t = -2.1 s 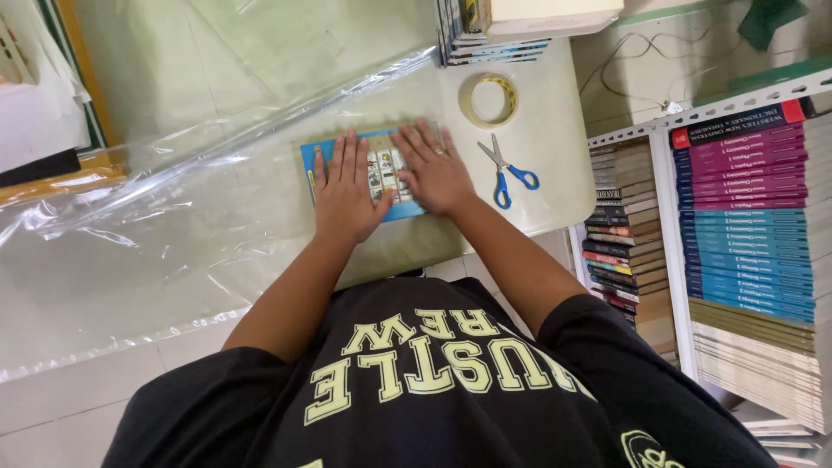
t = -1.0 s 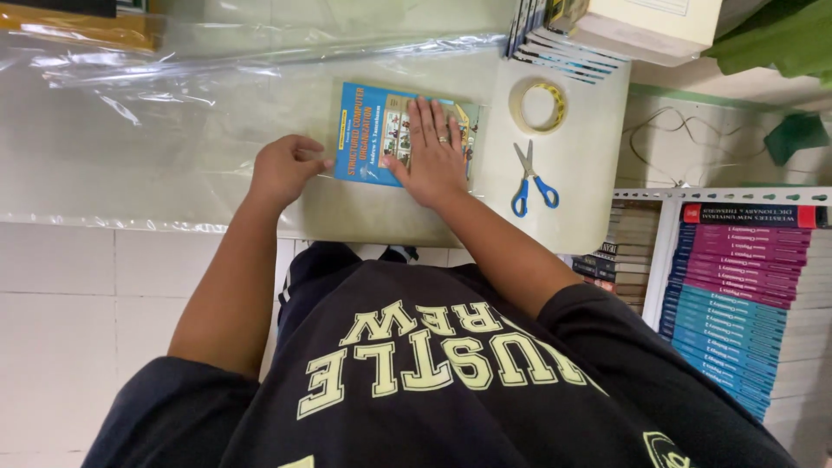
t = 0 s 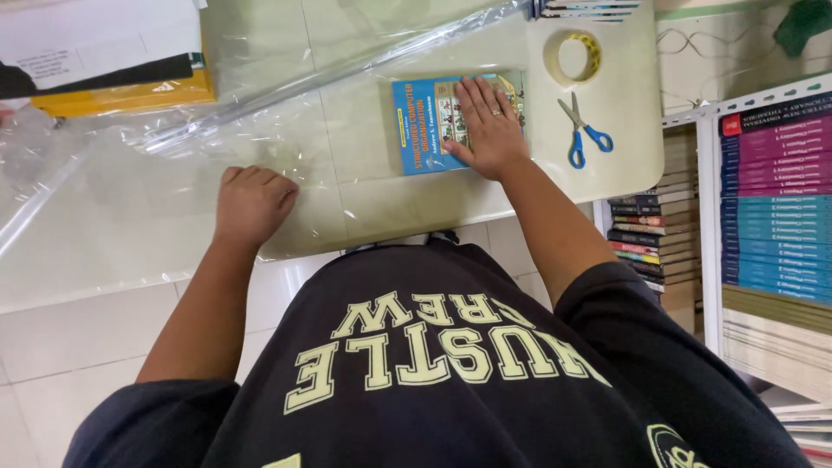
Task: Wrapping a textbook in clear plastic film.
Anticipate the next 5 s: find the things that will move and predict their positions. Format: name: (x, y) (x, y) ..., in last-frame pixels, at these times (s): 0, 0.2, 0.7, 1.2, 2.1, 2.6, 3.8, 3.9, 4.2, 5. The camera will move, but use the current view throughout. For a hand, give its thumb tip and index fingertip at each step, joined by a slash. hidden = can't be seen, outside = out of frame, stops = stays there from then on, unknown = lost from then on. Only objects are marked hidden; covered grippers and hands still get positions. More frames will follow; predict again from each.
blue-handled scissors: (580, 126) (580, 126) (580, 126) (580, 126) (547, 119) (547, 118) (556, 170) (558, 173) (545, 170) (522, 161)
left hand: (291, 191)/(289, 191) (245, 206)/(246, 208) (396, 179)/(410, 154) (396, 145)/(382, 100) (468, 156)/(457, 123) (474, 160)/(459, 120) (482, 165)/(460, 121) (483, 166)/(460, 123) (484, 166)/(459, 124) (478, 163)/(449, 120)
right hand: (443, 144)/(462, 85) (438, 146)/(456, 87) (423, 144)/(439, 81) (413, 144)/(424, 82) (550, 134)/(555, 120) (529, 150)/(555, 138) (575, 177)/(575, 158) (577, 180)/(575, 159) (564, 183)/(564, 159) (544, 171)/(543, 151)

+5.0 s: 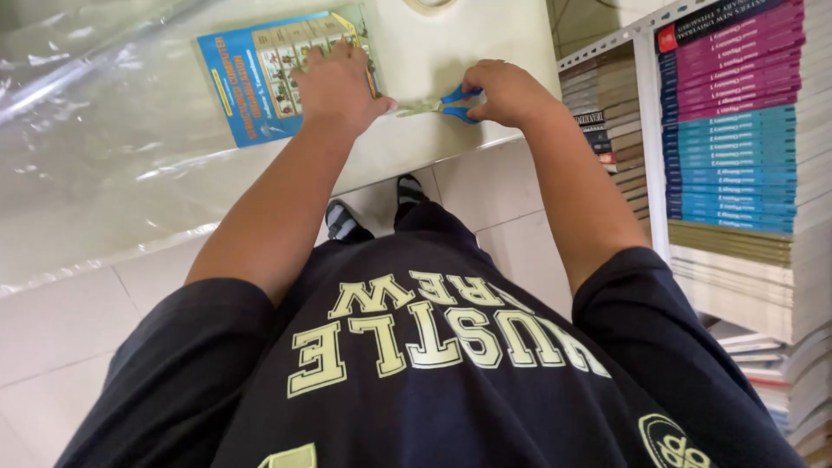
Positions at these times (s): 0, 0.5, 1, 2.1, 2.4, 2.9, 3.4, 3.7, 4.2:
blue-handled scissors: (439, 105) (446, 109) (459, 110) (461, 113) stops
left hand: (395, 110)/(358, 59) (400, 102)/(359, 53) (414, 110)/(376, 61) (413, 108)/(373, 59) (412, 107)/(372, 53) (413, 108)/(372, 57) (414, 108)/(370, 50) stops
right hand: (471, 120)/(469, 96) (477, 122)/(470, 96) (488, 118)/(481, 94) (486, 128)/(486, 105) (486, 124)/(488, 104) (486, 132)/(487, 108) stops

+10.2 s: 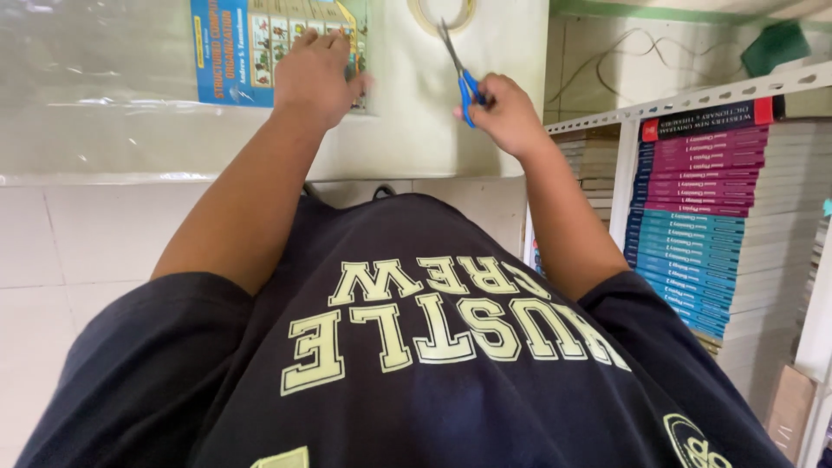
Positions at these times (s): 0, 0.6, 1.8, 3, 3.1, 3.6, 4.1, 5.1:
blue-handled scissors: (463, 74) (368, 19) (271, 17) (265, 17) (262, 15) (271, 4) (277, 17) (305, 11)
left hand: (363, 86)/(337, 41) (325, 88)/(336, 56) (295, 25)/(312, 23) (276, 35)/(286, 46) (273, 30)/(283, 43) (285, 3)/(307, 10) (292, 37)/(280, 12) outside
right hand: (459, 116)/(477, 104) (354, 53)/(364, 50) (315, 89)/(328, 27) (315, 87)/(340, 40) (315, 83)/(335, 37) (301, 48)/(312, 35) (296, 63)/(304, 49) (311, 52)/(316, 43)

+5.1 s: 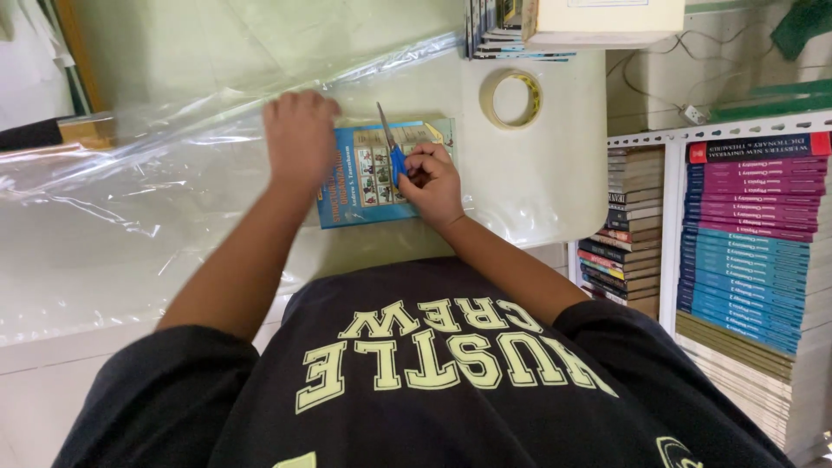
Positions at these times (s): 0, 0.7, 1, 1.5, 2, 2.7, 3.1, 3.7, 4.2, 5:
blue textbook: (385, 173) (385, 173) (385, 173) (385, 173) (385, 173) (385, 173) (403, 153) (383, 190) (406, 207) (354, 209)
blue-handled scissors: (394, 147) (397, 148) (409, 141) (433, 123) (404, 140) (389, 128) (392, 131) (376, 168) (420, 181) (361, 205)
clear plastic film sheet: (202, 208) (202, 208) (202, 208) (202, 208) (202, 208) (202, 208) (202, 208) (228, 189) (245, 187) (259, 184)
left hand: (330, 129)/(334, 115) (404, 227)/(387, 151) (409, 202)/(393, 149) (419, 214)/(401, 142) (414, 198)/(405, 138) (373, 196)/(372, 186) (387, 179)/(361, 185) (372, 207)/(335, 208) (395, 215)/(359, 203) (338, 195)/(315, 164)
right hand: (400, 177)/(404, 170) (404, 176)/(407, 165) (407, 171)/(409, 164) (451, 163)/(452, 129) (426, 157)/(423, 116) (415, 149)/(413, 107) (416, 156)/(416, 117) (397, 193)/(400, 155) (424, 214)/(444, 181) (373, 224)/(386, 185)

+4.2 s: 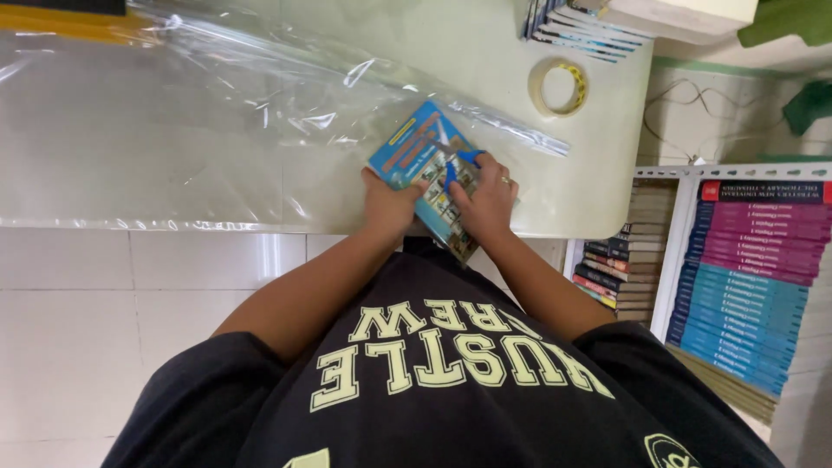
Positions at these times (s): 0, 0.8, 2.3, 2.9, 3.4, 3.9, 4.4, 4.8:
blue textbook: (437, 177) (385, 171) (381, 150) (386, 150) (377, 129) stops
blue-handled scissors: (451, 152) (393, 169) (472, 170) (498, 163) (483, 179) (458, 172) (468, 160) (474, 156)
clear plastic film sheet: (273, 137) (288, 136) (290, 135) (301, 134) stops
left hand: (424, 183)/(387, 168) (368, 157)/(346, 122) (418, 194)/(406, 146) (416, 193)/(430, 180) (411, 205)/(424, 166) (398, 191)/(413, 156) (401, 177)/(420, 137) (409, 182)/(430, 144)
right hand: (451, 186)/(476, 155) (401, 190)/(421, 150) (453, 196)/(453, 183) (482, 194)/(473, 185) (471, 207)/(454, 206) (446, 200)/(438, 193) (454, 180)/(444, 178) (457, 180)/(446, 177)

